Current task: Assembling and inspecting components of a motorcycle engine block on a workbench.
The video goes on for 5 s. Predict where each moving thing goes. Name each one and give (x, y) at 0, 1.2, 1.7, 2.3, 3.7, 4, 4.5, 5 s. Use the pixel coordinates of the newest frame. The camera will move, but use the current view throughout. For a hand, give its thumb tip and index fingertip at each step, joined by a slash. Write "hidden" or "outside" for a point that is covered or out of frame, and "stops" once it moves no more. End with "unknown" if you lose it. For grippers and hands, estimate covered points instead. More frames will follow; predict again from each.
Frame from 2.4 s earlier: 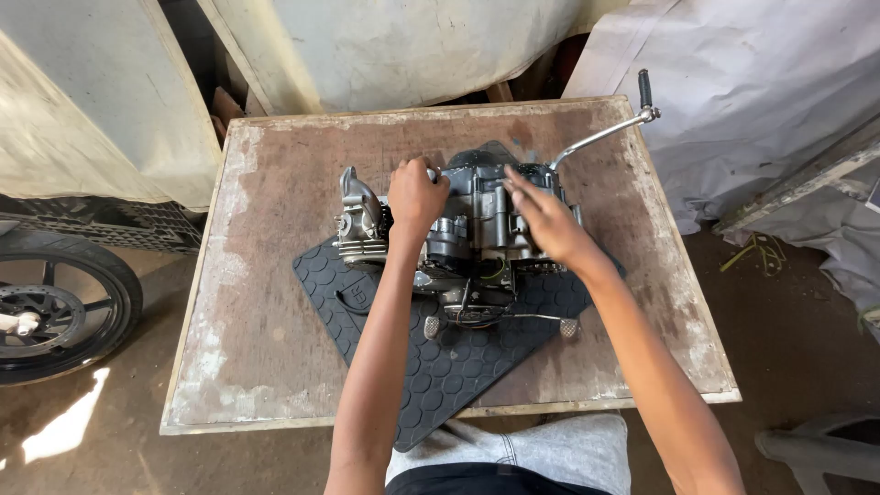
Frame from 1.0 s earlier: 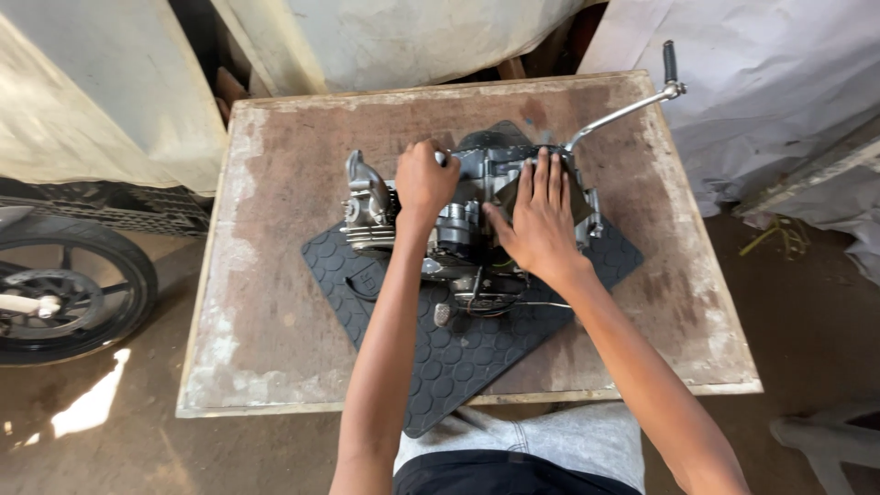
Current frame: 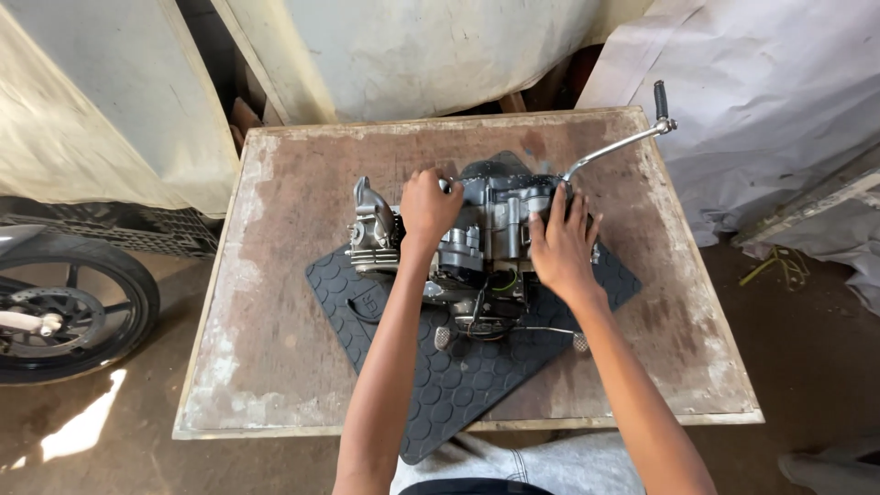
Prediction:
dark olive scouring pad: (555, 228) (577, 226) (564, 242) hidden (553, 253) (546, 199) (544, 213) (543, 233)
left hand: (458, 187)/(451, 187) (452, 186)/(446, 186) (452, 187)/(448, 187) (449, 187)/(446, 187) (447, 183)/(428, 174) stops
right hand: (534, 211)/(561, 183) (558, 197)/(591, 195) (538, 216)/(573, 208) (555, 180)/(573, 182) (510, 264)/(544, 207) (500, 195)/(538, 149) (475, 217)/(506, 167) (472, 255)/(500, 193)

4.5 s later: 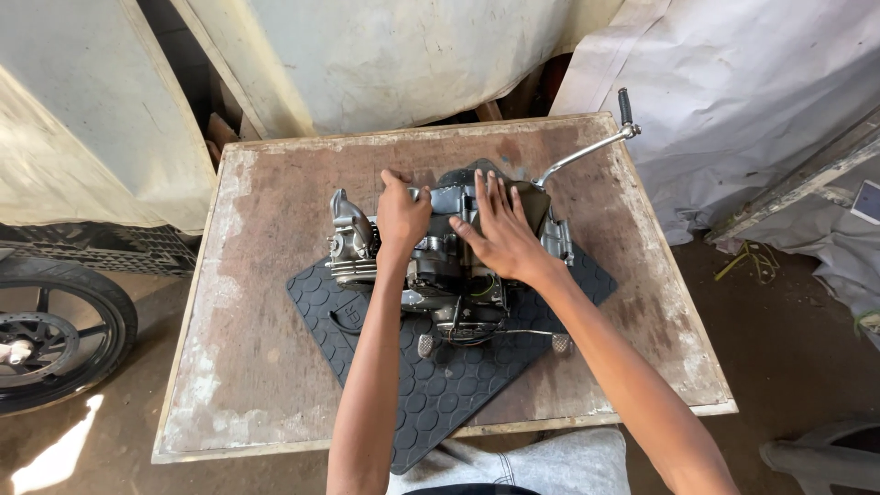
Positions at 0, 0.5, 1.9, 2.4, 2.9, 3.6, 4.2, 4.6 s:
dark olive scouring pad: (514, 214) (514, 234) (521, 243) (518, 236) (516, 217) (518, 209) (547, 214) (532, 219)
right hand: (448, 220)/(476, 171) (447, 258)/(472, 196) (460, 258)/(482, 201) (455, 252)/(479, 194) (459, 236)/(486, 170) (475, 226)/(489, 173) (517, 191)/(554, 179) (490, 209)/(528, 180)

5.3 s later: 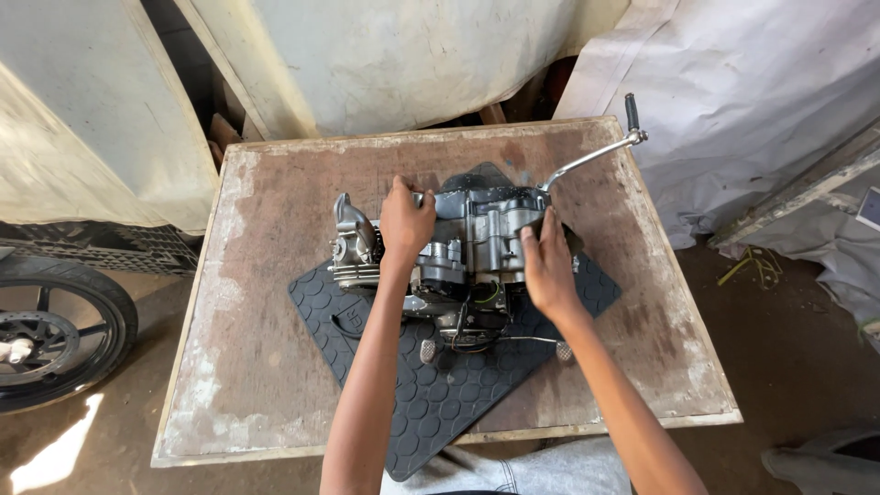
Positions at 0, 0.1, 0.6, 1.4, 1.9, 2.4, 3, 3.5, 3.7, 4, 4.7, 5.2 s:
dark olive scouring pad: (549, 242) (535, 239) (509, 212) (480, 230) (491, 234) (480, 211) (474, 206) (471, 231) (470, 201) (461, 194) (451, 200) (462, 184)
left hand: (426, 193)/(417, 193) (428, 194)/(416, 193) (425, 191)/(415, 191) (421, 190)/(414, 187) (505, 232)/(496, 197) (544, 214)/(494, 175) (524, 196)/(486, 172) (517, 223)/(472, 201) (508, 192)/(467, 182) (491, 173)/(440, 178) (517, 198)/(480, 183) (533, 162)/(505, 183)
right hand: (523, 219)/(547, 200) (504, 237)/(525, 207) (464, 221)/(469, 180) (472, 220)/(466, 177) (505, 186)/(510, 177) (515, 182)/(507, 185) (521, 187)/(503, 186) (516, 188)/(499, 189) (518, 189)/(503, 189) (521, 188)/(506, 188) (528, 186)/(521, 192) (538, 184)/(526, 190)

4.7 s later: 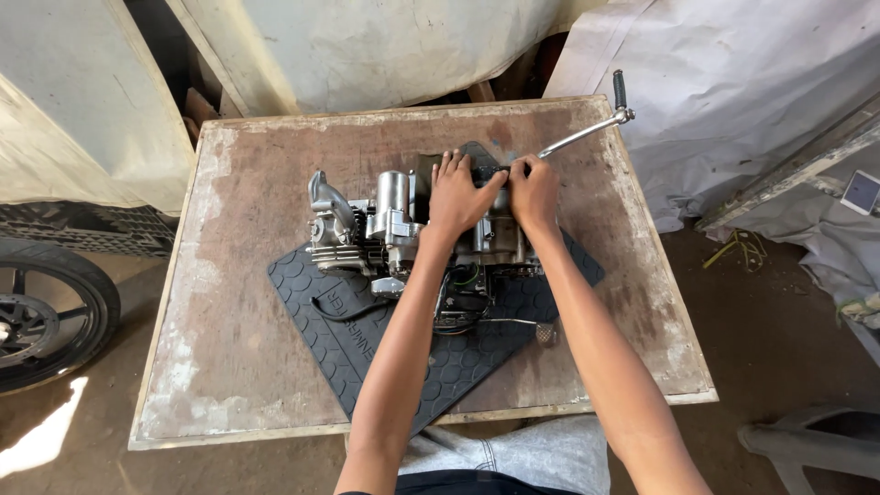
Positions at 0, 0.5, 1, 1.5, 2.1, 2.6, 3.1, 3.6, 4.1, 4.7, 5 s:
dark olive scouring pad: (437, 176) (448, 159) (438, 162) (456, 167) (479, 160) (479, 150) (476, 149) (458, 150) (453, 149) (434, 170) (464, 184)
left hand: (505, 176)/(467, 160) (521, 137)/(493, 160) (511, 146)/(487, 170) (513, 142)/(504, 142) (487, 162)/(499, 148) (520, 169)/(515, 166) (514, 162)/(502, 166) (471, 161)/(458, 153) (465, 151)/(442, 160) (455, 202)/(442, 186) (480, 206)/(468, 188)
right hand: (517, 164)/(509, 171) (526, 163)/(514, 169) (527, 164)/(514, 167) (525, 162)/(515, 170) (515, 162)/(525, 153) (547, 159)/(548, 153) (557, 160)/(565, 152) (551, 167)/(563, 157) (551, 166)/(564, 156) (554, 168)/(568, 158) (558, 166)/(572, 157)

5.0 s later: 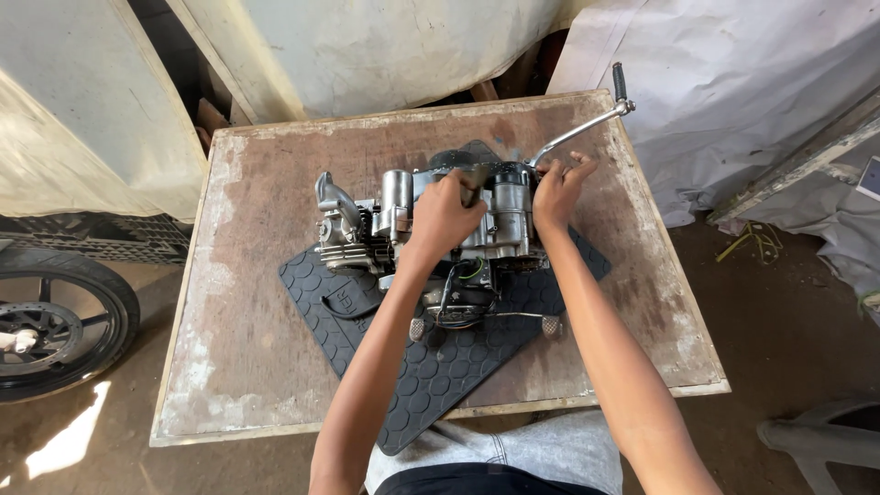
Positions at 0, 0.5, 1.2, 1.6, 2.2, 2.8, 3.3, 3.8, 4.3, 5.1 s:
left hand: (481, 205)/(468, 188) (518, 185)/(477, 155) (511, 182)/(482, 153) (513, 207)/(468, 176) (507, 210)/(478, 180) (498, 177)/(477, 159) (509, 192)/(475, 163) (511, 220)/(477, 178) (514, 191)/(476, 155) (513, 203)/(480, 157)
right hand: (557, 163)/(571, 154) (557, 167)/(567, 158) (555, 168)/(566, 158) (551, 168)/(562, 158) (528, 164)/(515, 158) (507, 179)/(500, 157) (516, 176)/(501, 160) stops

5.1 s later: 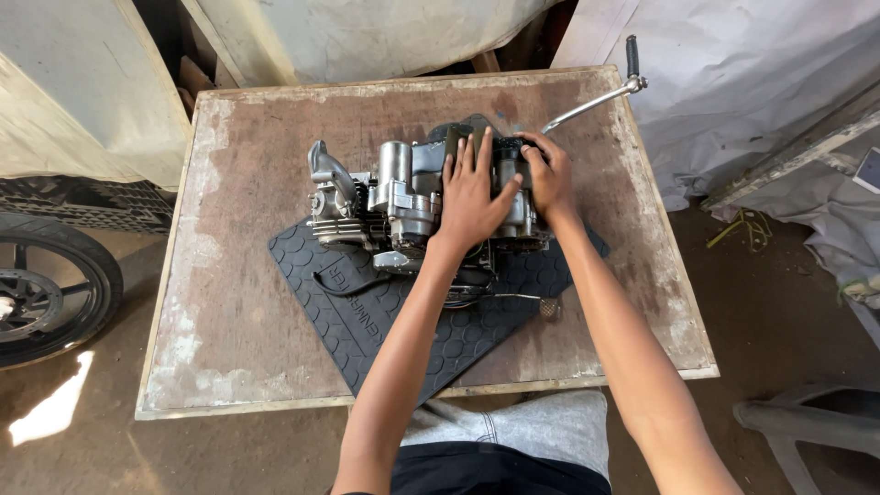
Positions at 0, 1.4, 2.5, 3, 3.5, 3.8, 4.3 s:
dark olive scouring pad: (466, 154) (468, 173) (470, 175) (465, 159) (477, 177) (480, 148) (482, 154)
left hand: (520, 178)/(487, 127) (524, 214)/(470, 164) (543, 216)/(479, 169) (525, 159)/(465, 123) (512, 185)/(458, 144) (504, 134)/(465, 106) (525, 159)/(475, 116)

